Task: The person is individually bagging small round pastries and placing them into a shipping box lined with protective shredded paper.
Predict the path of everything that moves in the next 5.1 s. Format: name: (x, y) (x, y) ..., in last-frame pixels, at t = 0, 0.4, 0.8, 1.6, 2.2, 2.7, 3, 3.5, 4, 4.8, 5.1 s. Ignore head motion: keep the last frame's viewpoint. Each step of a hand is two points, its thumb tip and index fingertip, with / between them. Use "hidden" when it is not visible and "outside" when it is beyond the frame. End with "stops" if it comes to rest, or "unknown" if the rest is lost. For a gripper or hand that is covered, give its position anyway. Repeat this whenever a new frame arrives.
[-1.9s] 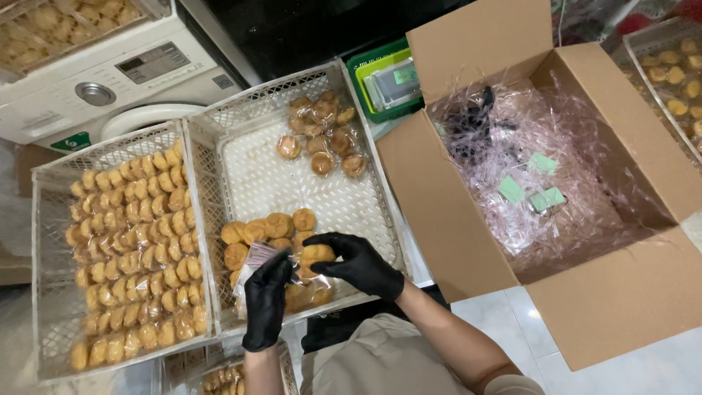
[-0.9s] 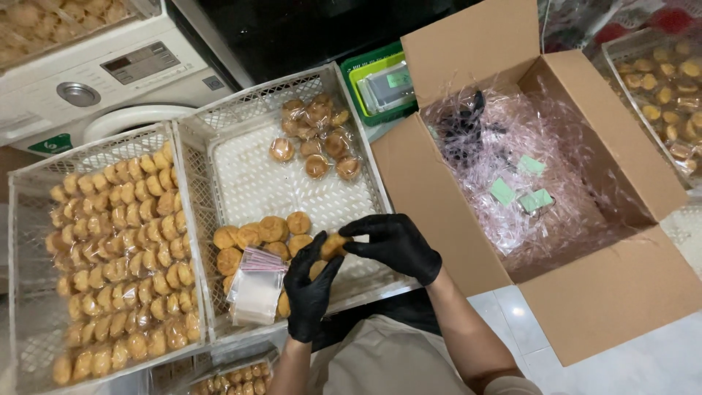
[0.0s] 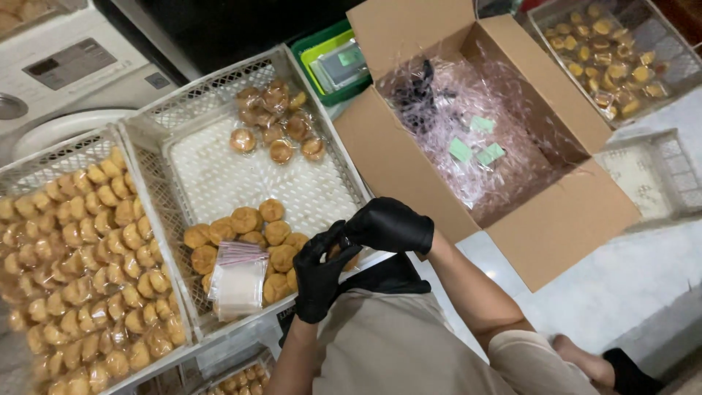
round golden pastry: (344, 257) (366, 251) (360, 241) (330, 239) (247, 128) stops
round golden pastry: (271, 211) (271, 211) (271, 211) (271, 211) (271, 211) (267, 213) (260, 201) (278, 228) (301, 223) (297, 218) (298, 228)
small clear plastic bag: (344, 257) (370, 248) (361, 239) (329, 237) (247, 128) stops
small clear plastic bag: hidden hidden hidden hidden (241, 267) (238, 271) (238, 268) (241, 261) (279, 239) (285, 230) (290, 231)
left hand: (362, 243)/(341, 225) (372, 238)/(359, 210) (353, 229)/(345, 203) (312, 239)/(309, 221) (230, 270)/(211, 274) (223, 274)/(207, 266) (214, 274)/(218, 264) (246, 256)/(240, 248) (264, 236)/(266, 229) (296, 235)/(277, 219) (306, 234)/(286, 219)
right hand: (349, 238)/(349, 236) (356, 218)/(368, 210) (460, 179)/(467, 167) (312, 227)/(302, 215) (259, 205)/(258, 196) (263, 223)/(263, 203) (264, 208)/(251, 190) (283, 231)/(271, 216) (299, 219)/(290, 206) (297, 221)/(294, 204) (302, 224)/(297, 211)

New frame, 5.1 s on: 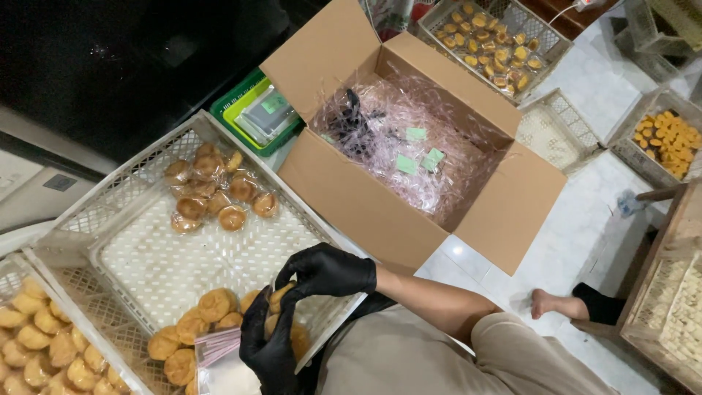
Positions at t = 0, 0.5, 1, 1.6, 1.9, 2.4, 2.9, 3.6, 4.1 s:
round golden pastry: (282, 297) (287, 321) (325, 307) (341, 295) (333, 286) (323, 289) (337, 307) (242, 223) (178, 166)
small clear plastic bag: (276, 307) (287, 321) (325, 303) (340, 294) (331, 284) (321, 289) (342, 302) (247, 223) (178, 166)
small clear plastic bag: hidden hidden hidden hidden hidden hidden hidden (233, 359) (219, 364)
left hand: (293, 302)/(267, 294) (300, 309)/(279, 294) (318, 294)/(301, 270) (333, 285)/(323, 257) (315, 277)/(316, 253) (317, 287)/(314, 271) (324, 302)/(320, 291) (225, 359)/(190, 368) (219, 366)/(206, 364)
right hand: (289, 298)/(279, 285) (303, 303)/(293, 305) (306, 269)/(312, 270) (442, 174)/(435, 161) (390, 197)/(385, 186) (338, 277)/(328, 257) (329, 290)/(326, 294) (270, 306)/(263, 290) (270, 317)/(255, 296)

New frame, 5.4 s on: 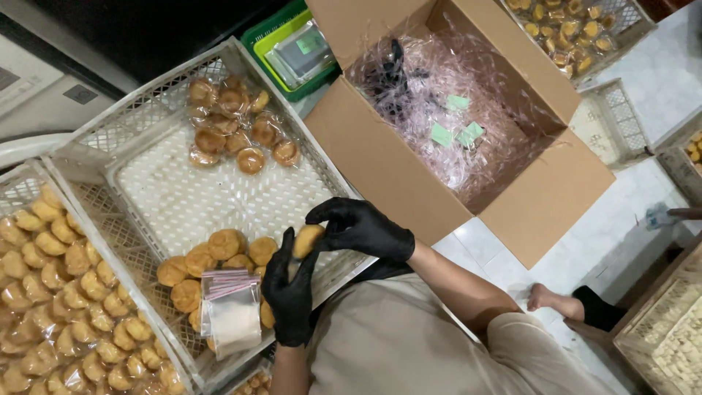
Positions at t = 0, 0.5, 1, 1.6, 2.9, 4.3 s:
round golden pastry: (308, 239) (321, 249) (330, 274) (353, 274) (348, 247) (242, 135)
small clear plastic bag: (301, 252) (315, 259) (338, 276) (353, 269) (349, 245) (242, 135)
left hand: (312, 253)/(292, 235) (327, 256)/(311, 237) (352, 268)/(334, 242) (352, 255)/(344, 226) (335, 240)/(335, 219) (222, 299)/(204, 294)
right hand: (317, 239)/(310, 222) (334, 251)/(321, 235) (358, 270)/(353, 263) (341, 225)/(361, 219) (356, 253)/(356, 233) (256, 264)/(255, 243)

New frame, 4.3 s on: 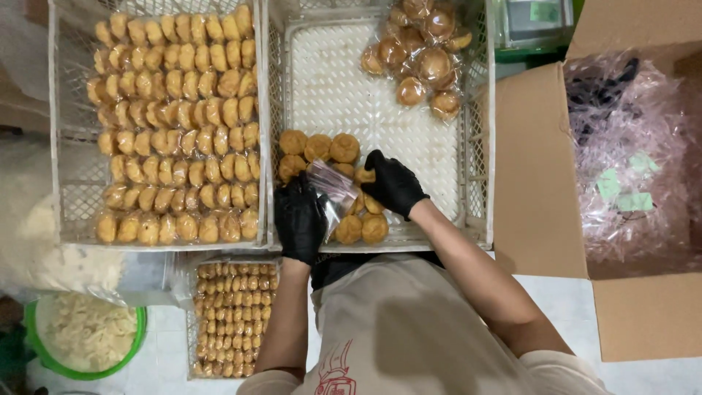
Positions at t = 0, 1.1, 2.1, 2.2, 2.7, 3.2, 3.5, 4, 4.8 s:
round golden pastry: (365, 174) (380, 219) (424, 182) (418, 189) (412, 203) (412, 212) (415, 217) (414, 215) (473, 249)
small clear plastic bag: (329, 195) (330, 196) (397, 196) (407, 194) (402, 209) (405, 215) (409, 220) (414, 211) (479, 246)
left hand: (316, 194)/(303, 180) (332, 196)/(299, 174) (397, 198)/(396, 191) (408, 201)/(405, 193) (417, 221)/(403, 188) (426, 226)/(407, 192) (431, 233)/(415, 199) (427, 216)/(418, 183) (486, 241)/(493, 210)
right hand: (359, 185)/(367, 168) (382, 228)/(373, 200) (428, 175)/(442, 168) (423, 179)/(434, 173) (426, 208)/(423, 190) (422, 213)/(420, 198) (434, 218)/(429, 207) (427, 196)/(426, 182) (495, 209)/(509, 209)

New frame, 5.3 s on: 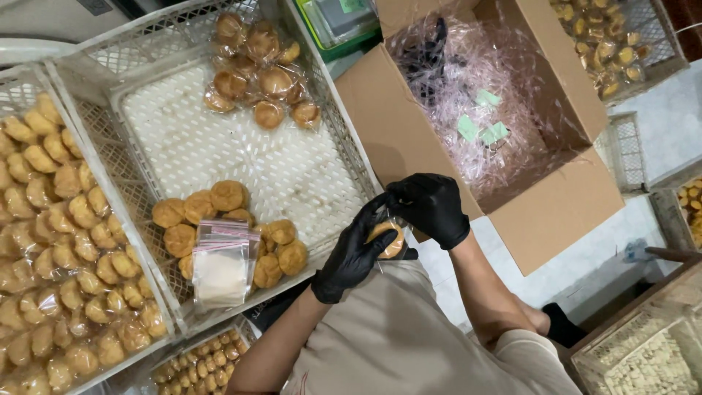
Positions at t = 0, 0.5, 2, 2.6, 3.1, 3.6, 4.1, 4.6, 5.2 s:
round golden pastry: (385, 239) (381, 232) (381, 239) (388, 231) (381, 230) (353, 203) (350, 208) (336, 272) (240, 146)
small clear plastic bag: (387, 235) (383, 229) (384, 234) (387, 227) (385, 223) (354, 202) (351, 206) (336, 272) (240, 146)
left hand: (393, 231)/(388, 194) (391, 227)/(382, 194) (393, 231)/(384, 194) (408, 231)/(393, 193) (387, 221)/(382, 194) (355, 203)/(337, 164) (338, 203)/(342, 185) (294, 263)/(290, 243) (237, 258)/(217, 249)
right hand: (385, 198)/(398, 193) (385, 201)/(391, 187) (427, 165)/(439, 159) (385, 200)/(390, 188) (400, 177)/(405, 179) (510, 119)/(519, 105) (362, 204)/(363, 186) (327, 255)/(326, 248) (277, 243)/(270, 221)

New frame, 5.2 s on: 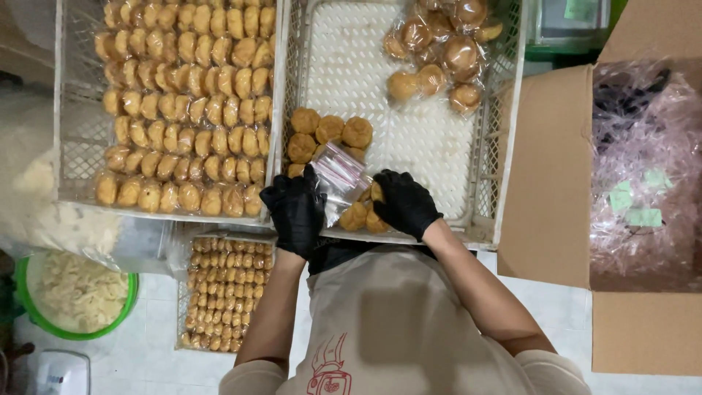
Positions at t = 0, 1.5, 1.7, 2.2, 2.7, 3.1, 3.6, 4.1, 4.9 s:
round golden pastry: (377, 192) (404, 187) (406, 187) (419, 197) (414, 213) (445, 226) (457, 243) (454, 219) (448, 203)
small clear plastic bag: (335, 181) (385, 190) (391, 196) (409, 201) (414, 213) (445, 220) (458, 237) (454, 217) (448, 201)
left hand: (336, 191)/(325, 175) (397, 199)/(402, 186) (406, 203)/(391, 176) (426, 208)/(421, 175) (444, 217)/(434, 190) (452, 211)/(450, 177) (467, 230)/(477, 195) (459, 203)/(466, 169) (435, 187)/(446, 165)
right hand: (372, 199)/(376, 176) (407, 177)/(417, 160) (417, 196)/(419, 172) (432, 200)/(428, 187) (441, 218)/(441, 217) (467, 191)/(474, 184) (475, 203)/(491, 201) (625, 226)/(653, 212) (461, 198)/(470, 183)

